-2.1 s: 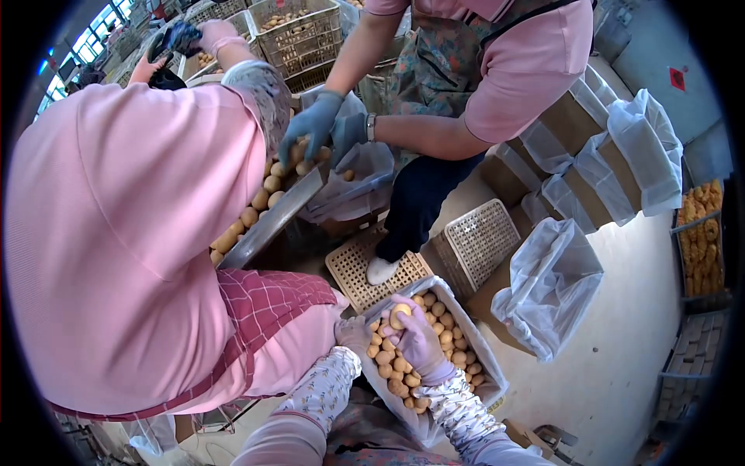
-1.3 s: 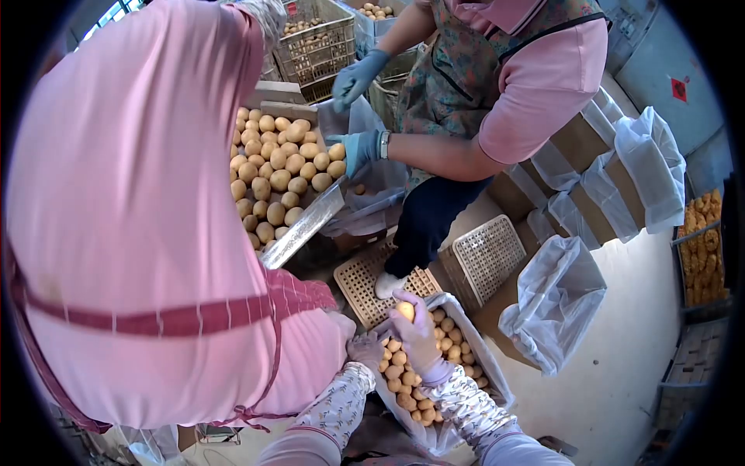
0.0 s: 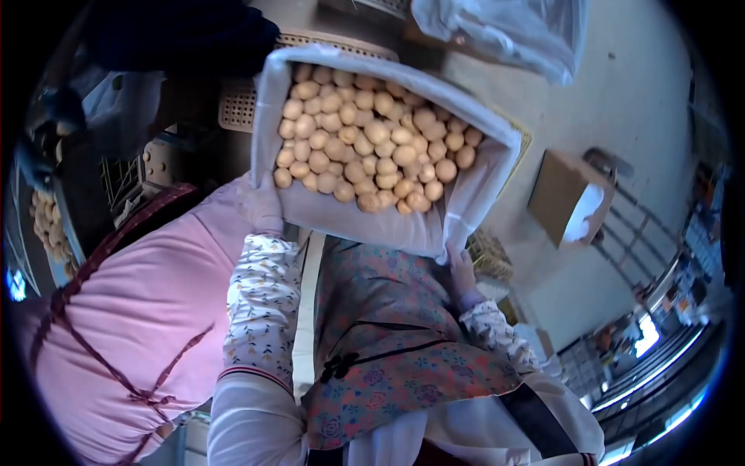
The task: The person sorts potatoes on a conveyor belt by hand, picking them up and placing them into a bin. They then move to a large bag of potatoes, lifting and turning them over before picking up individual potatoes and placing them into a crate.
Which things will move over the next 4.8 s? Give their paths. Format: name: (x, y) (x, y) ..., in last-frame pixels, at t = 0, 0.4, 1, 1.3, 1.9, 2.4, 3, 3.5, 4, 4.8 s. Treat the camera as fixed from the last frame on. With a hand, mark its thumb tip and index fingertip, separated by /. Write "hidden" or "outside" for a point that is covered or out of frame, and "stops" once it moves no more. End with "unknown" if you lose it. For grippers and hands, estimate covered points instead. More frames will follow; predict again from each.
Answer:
plastic-lined cardboard box of potatoes: (378, 149) (372, 159) (377, 155) (388, 139) (386, 141) (391, 149) (387, 183) (388, 144) (388, 139) (367, 138)
left hand: (269, 172)/(258, 172) (272, 199)/(267, 195) (278, 200)/(280, 196) (267, 183)/(272, 183) (290, 192)/(284, 188) (312, 77)/(280, 45) (275, 123)/(280, 110) (313, 51)/(289, 40) (310, 51)/(287, 38) (319, 48)/(298, 40)
right hand: (445, 246)/(452, 245) (455, 255)/(441, 259) (436, 241)/(423, 248) (467, 222)/(455, 226) (395, 260)/(387, 265) (388, 258)/(393, 204) (500, 193)/(508, 176) (504, 129)/(510, 127) (352, 138)/(361, 107) (333, 85)/(346, 76)

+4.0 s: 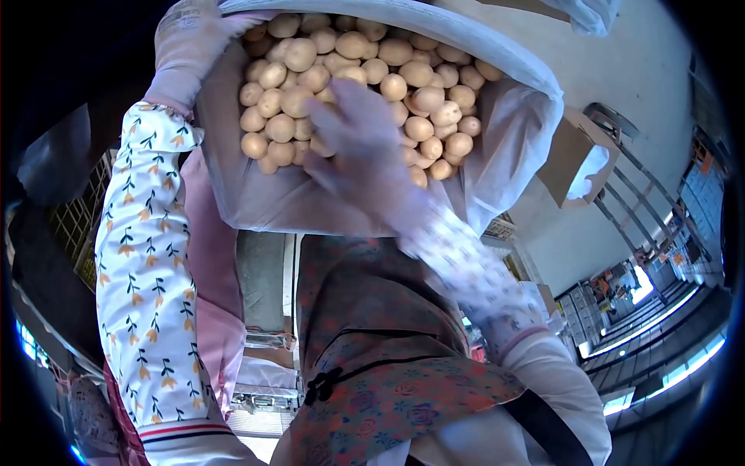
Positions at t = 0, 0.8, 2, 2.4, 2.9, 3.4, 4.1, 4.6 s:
plastic-lined cardboard box of potatoes: (378, 116) (350, 123) (366, 112) (353, 112) (381, 120) (374, 119) (350, 115) (355, 106)
left hand: (256, 13)/(223, 2) (267, 7)/(236, 2) (263, 9)/(227, 3) (269, 7)/(230, 3) (284, 8)/(263, 1) (293, 18)/(258, 3) (267, 8)/(231, 2) (267, 8)/outside
right hand: (330, 128)/(338, 83) (295, 52)/(313, 37) (257, 170)/(267, 147) (409, 188)/(414, 172) (268, 114)/(255, 96) (303, 128)/(280, 96) (404, 157)/(402, 131) (257, 160)/(253, 140)

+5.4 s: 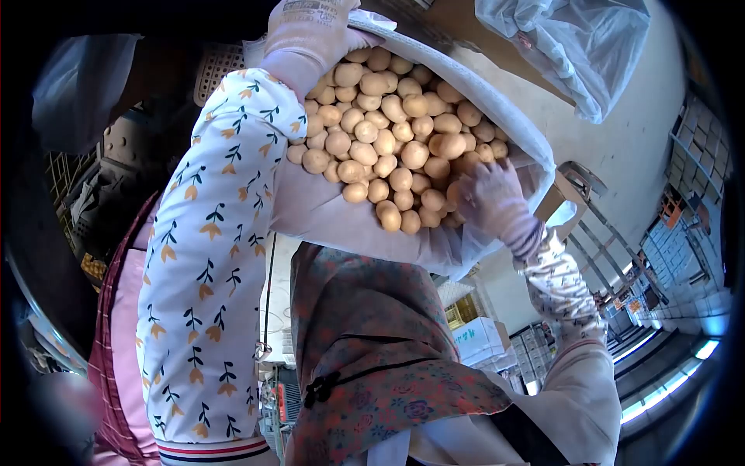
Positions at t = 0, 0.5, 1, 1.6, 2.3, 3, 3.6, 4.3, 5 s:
plastic-lined cardboard box of potatoes: (402, 146) (400, 165) (406, 148) (406, 151) (412, 143) (402, 147) (405, 144) (398, 153) (395, 158)
right hand: (458, 198)/(459, 179) (328, 93)/(331, 68) (363, 132)/(364, 103) (400, 182)/(399, 164) (336, 176)/(337, 154) (304, 125)/(310, 103) (301, 174)/(306, 159) (346, 99)/(339, 72) (342, 116)/(353, 94)

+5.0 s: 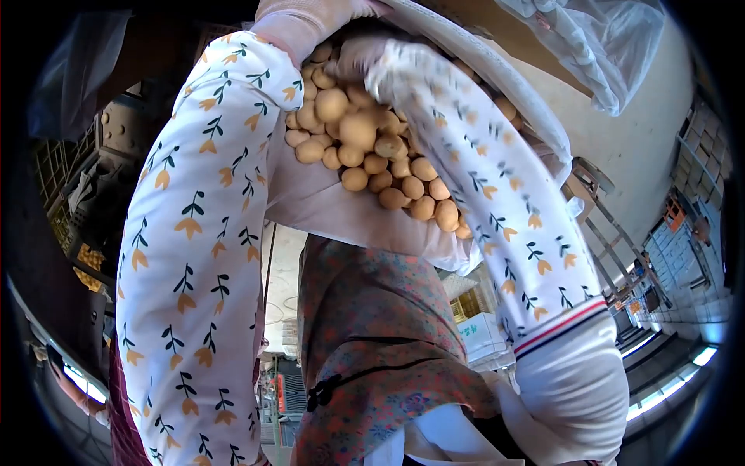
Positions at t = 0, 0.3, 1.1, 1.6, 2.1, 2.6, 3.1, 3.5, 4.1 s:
plastic-lined cardboard box of potatoes: (402, 140) (412, 129) (411, 135) (414, 133) (406, 145) (409, 154) (408, 153) (414, 146) (421, 133)
right hand: (344, 96)/(357, 73) (344, 157)/(370, 143) (298, 87)/(317, 80) (360, 191)/(368, 174) (466, 244)/(472, 230) (369, 55)/(362, 28) (411, 110)/(411, 89) (457, 173)/(465, 139) (451, 195)/(479, 152)

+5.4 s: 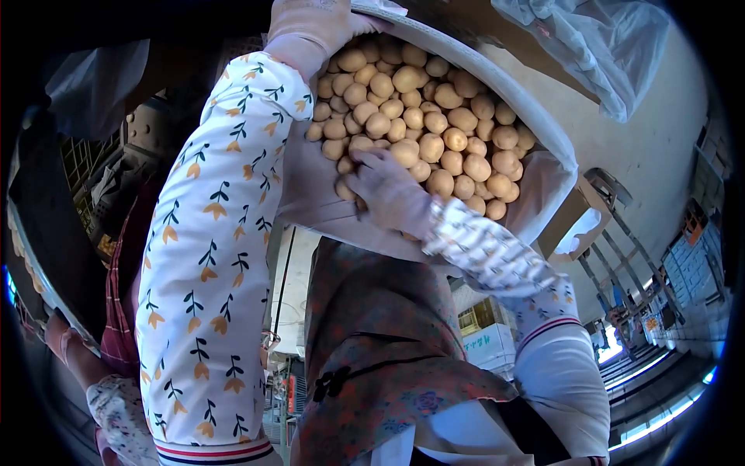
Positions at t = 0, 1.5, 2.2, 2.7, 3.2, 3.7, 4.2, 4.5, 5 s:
plastic-lined cardboard box of potatoes: (419, 134) (419, 139) (420, 152) (419, 149) (413, 156) (414, 145) (416, 145) (414, 145) (408, 139)
right hand: (367, 215)/(361, 189) (357, 188)/(353, 165) (498, 230)/(511, 201) (442, 184)/(446, 151) (345, 114)/(343, 94) (423, 201)/(422, 182) (454, 248)/(448, 230) (375, 183)/(371, 155) (351, 95)/(353, 61)

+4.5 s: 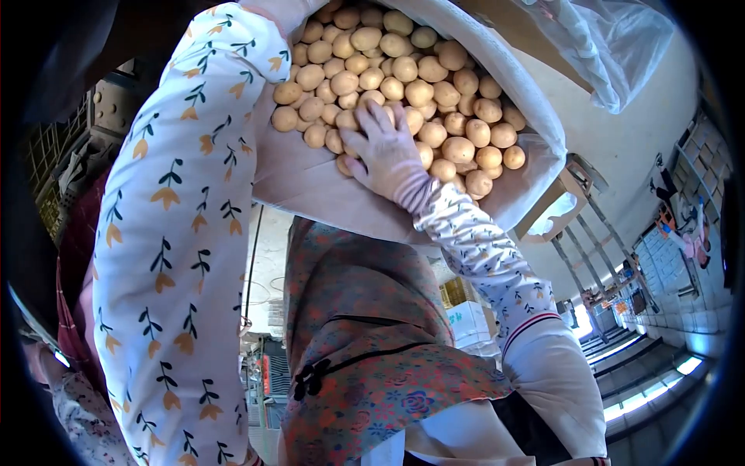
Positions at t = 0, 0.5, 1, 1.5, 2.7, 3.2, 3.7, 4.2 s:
oval tan potato: hidden hidden hidden hidden (345, 136) (356, 159) (330, 100) hidden
right hand: (351, 158)/(348, 127) (328, 63)/(333, 27) (325, 70)/(333, 48) (333, 74)/(345, 61) (345, 156)/(339, 125) (356, 170)/(349, 132) (328, 109)/(322, 114) unknown

